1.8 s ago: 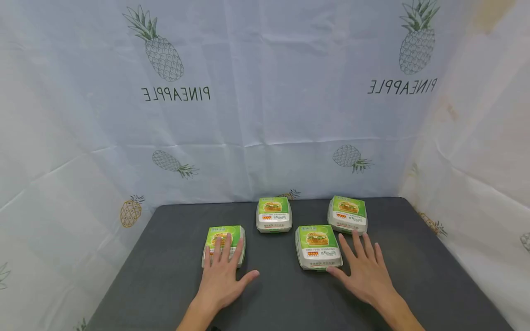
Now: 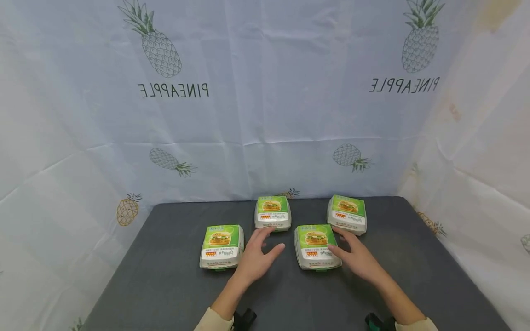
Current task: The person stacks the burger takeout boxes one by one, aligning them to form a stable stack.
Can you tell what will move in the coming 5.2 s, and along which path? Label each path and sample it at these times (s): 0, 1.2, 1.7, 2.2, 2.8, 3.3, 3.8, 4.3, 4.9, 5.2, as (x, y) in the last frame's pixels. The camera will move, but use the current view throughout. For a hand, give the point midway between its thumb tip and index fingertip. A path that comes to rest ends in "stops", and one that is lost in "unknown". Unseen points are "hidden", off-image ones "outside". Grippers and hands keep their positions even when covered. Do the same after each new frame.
green and white burger box: (317, 246) (317, 248) (312, 250) (303, 254) (296, 258) (293, 264) (293, 270) stops
left hand: (281, 239) (303, 241) (298, 244) (290, 248) (281, 253) (278, 258) (278, 264) stops
right hand: (333, 238) (331, 240) (324, 243) (316, 245) (309, 250) (307, 257) (308, 264) stops

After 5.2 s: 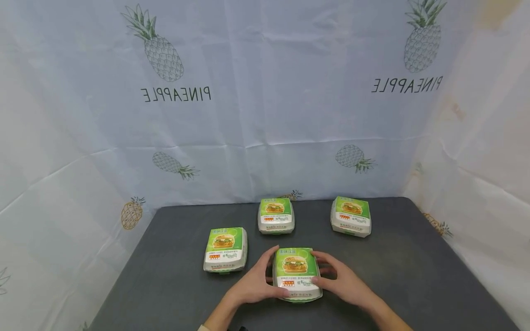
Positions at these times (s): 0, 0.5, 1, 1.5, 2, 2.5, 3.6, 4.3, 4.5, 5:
green and white burger box: (351, 216) (351, 216) (351, 216) (351, 216) (351, 216) (351, 216) (351, 218) (349, 222) (348, 223) (342, 228)
right hand: (313, 267) (321, 269) (337, 253) (359, 229) (366, 218) (363, 216) (359, 218) (361, 223) (360, 224) (355, 228)

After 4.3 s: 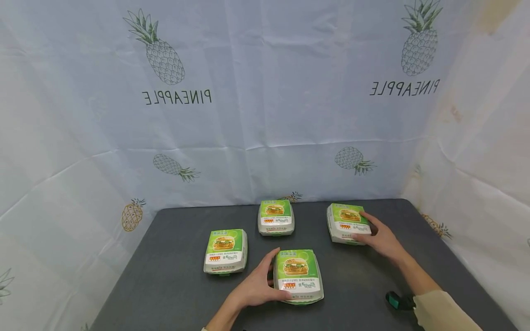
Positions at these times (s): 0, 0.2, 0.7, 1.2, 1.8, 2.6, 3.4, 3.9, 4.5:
green and white burger box: (349, 223) (347, 225) (342, 229) (336, 231) (328, 239) (317, 254) (306, 258) (303, 259) (301, 260)
left hand: (284, 272) (284, 272) (285, 272) (284, 271) (284, 272) (285, 271) (284, 270) (279, 263) (281, 258)
right hand: (360, 224) (359, 226) (354, 229) (350, 232) (342, 242) (332, 257) (324, 256) (322, 258) (318, 260)

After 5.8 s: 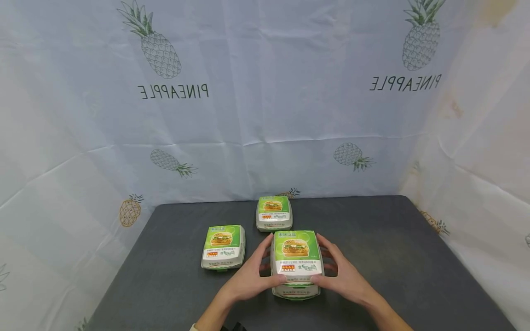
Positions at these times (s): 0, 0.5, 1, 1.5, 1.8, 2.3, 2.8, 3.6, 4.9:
green and white burger box: (224, 247) (224, 247) (224, 247) (224, 247) (224, 247) (224, 247) (230, 244) (235, 229) (269, 229)
left hand: (278, 255) (265, 251) (230, 243) (217, 243) (217, 246) (219, 246) (224, 243) (228, 231) (263, 231)

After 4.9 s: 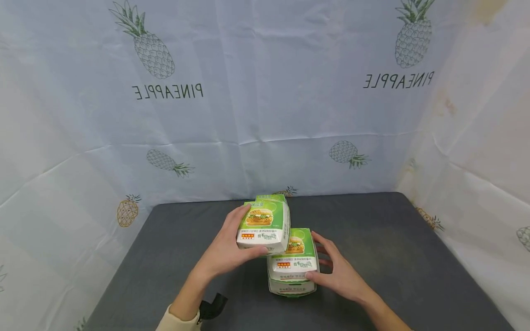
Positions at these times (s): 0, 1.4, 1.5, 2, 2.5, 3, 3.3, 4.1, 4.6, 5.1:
green and white burger box: (263, 227) (287, 235) (289, 235) (294, 236) stops
left hand: (258, 229) (281, 237) (281, 237) (277, 236) (277, 236) (274, 236) (265, 231) (273, 237) (267, 233) (255, 218)
right hand: (309, 253) (309, 240) (310, 239) (316, 236) stops

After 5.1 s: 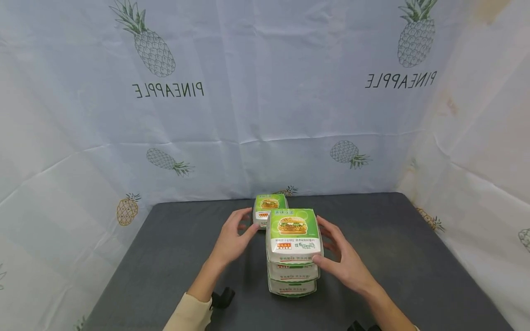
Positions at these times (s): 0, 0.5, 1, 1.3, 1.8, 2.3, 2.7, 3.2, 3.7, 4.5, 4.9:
green and white burger box: (270, 211) (270, 211) (270, 211) (270, 210) (270, 210) (267, 208) (264, 202) (260, 198) (259, 189) (266, 180) (270, 184)
left hand: (256, 218) (258, 210) (260, 210) (261, 210) (264, 209) (261, 206) (256, 202) (252, 197) (250, 188) (254, 179) (260, 183)

